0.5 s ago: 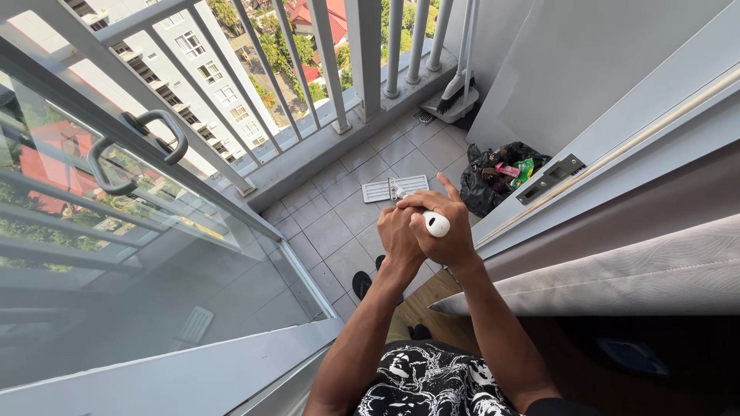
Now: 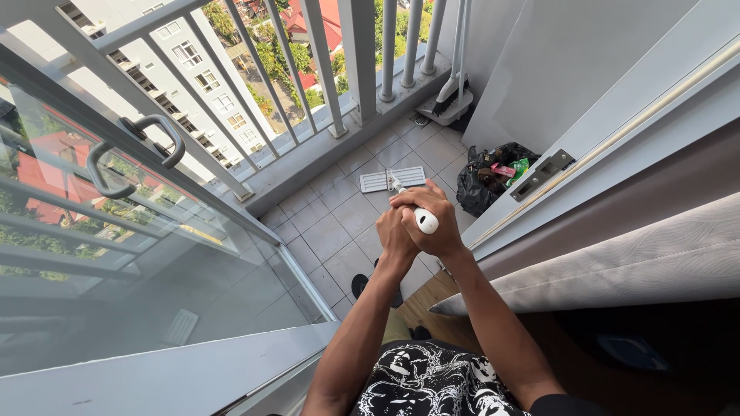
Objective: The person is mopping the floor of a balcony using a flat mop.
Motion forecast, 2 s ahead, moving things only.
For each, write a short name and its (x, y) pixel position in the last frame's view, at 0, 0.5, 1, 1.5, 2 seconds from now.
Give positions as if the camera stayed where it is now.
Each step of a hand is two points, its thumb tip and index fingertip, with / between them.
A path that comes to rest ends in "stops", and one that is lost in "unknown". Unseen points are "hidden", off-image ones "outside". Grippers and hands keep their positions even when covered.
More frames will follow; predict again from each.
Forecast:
white flat mop: (393, 181) (393, 161) (394, 175) (394, 187) (400, 165)
left hand: (428, 215)/(417, 218) (419, 234)/(409, 228) (430, 229)/(418, 231) (442, 229)/(431, 232) (433, 234)/(424, 228)
right hand: (407, 212)/(396, 205) (395, 235)/(391, 226) (401, 226)/(400, 219) (418, 222)/(411, 219) (414, 226)/(407, 218)

